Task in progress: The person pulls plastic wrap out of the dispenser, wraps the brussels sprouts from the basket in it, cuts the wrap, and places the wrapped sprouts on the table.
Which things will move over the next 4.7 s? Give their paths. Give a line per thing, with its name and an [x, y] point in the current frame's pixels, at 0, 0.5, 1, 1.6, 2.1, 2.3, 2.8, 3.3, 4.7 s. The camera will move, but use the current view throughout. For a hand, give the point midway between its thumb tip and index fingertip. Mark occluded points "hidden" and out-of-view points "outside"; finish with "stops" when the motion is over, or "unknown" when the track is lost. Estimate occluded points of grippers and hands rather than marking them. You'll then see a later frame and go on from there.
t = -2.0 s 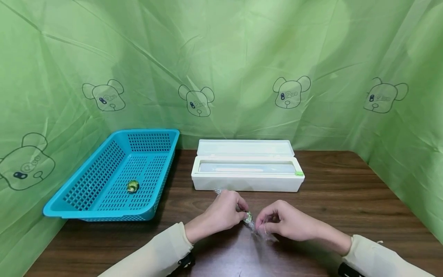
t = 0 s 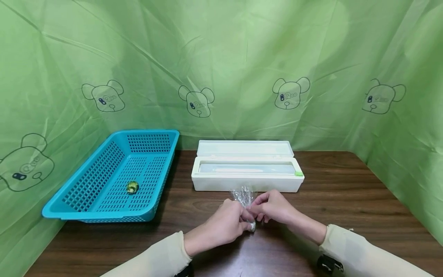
brussels sprout in plastic wrap: [251, 224] [253, 225] [253, 225] [252, 222] [247, 220] [246, 218] [248, 218] [247, 217] [245, 216]
left hand: [254, 227] [254, 227] [256, 230] [254, 223] [249, 218] [248, 215] [249, 214] [245, 212] [243, 218]
right hand: [249, 213] [248, 212] [248, 206] [253, 205] [250, 201] [249, 202] [251, 203] [252, 209] [247, 221]

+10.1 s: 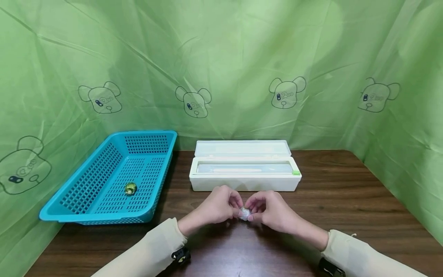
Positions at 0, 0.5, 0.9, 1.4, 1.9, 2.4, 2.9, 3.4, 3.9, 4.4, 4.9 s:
brussels sprout in plastic wrap: [245, 214] [246, 220] [247, 219] [247, 220] [247, 220] [249, 220] [266, 213] [292, 204] [312, 198] [322, 192] [324, 192]
left hand: [240, 215] [243, 224] [245, 224] [245, 225] [245, 225] [239, 218] [235, 213] [233, 211] stops
right hand: [246, 218] [248, 225] [244, 223] [245, 225] [246, 225] [249, 223] [267, 216] [293, 206] [315, 199] [327, 193] [328, 192]

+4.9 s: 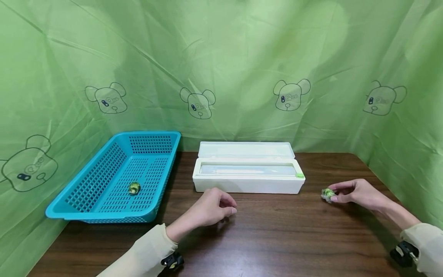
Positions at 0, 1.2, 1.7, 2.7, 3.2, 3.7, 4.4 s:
left hand: [235, 212] [223, 187] [211, 173] [212, 167] [212, 167] [210, 162] [208, 161]
right hand: [332, 195] [325, 181] [302, 175] [291, 176] [291, 166] [286, 166] [287, 161]

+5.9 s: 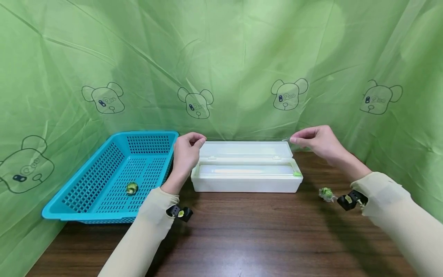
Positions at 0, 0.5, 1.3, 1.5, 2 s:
clear plastic wrap sheet: [247, 154] [247, 150] [248, 147] stops
left hand: [203, 139] [200, 131] [198, 124] [198, 123] [195, 121]
right hand: [292, 139] [295, 131] [296, 126] [298, 125] [303, 122]

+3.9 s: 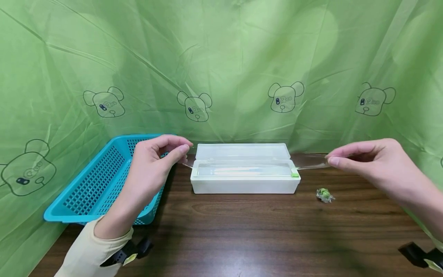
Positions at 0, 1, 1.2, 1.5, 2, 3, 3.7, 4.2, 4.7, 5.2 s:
clear plastic wrap sheet: [252, 162] [250, 208] [251, 215] [250, 215] [249, 217] [249, 221] stops
left hand: [188, 147] [194, 221] [195, 230] [197, 242] [200, 255] [199, 236] [197, 231] [178, 198] [150, 167] [143, 172]
right hand: [333, 161] [320, 237] [316, 245] [311, 252] [306, 257] [297, 241] [296, 235] stops

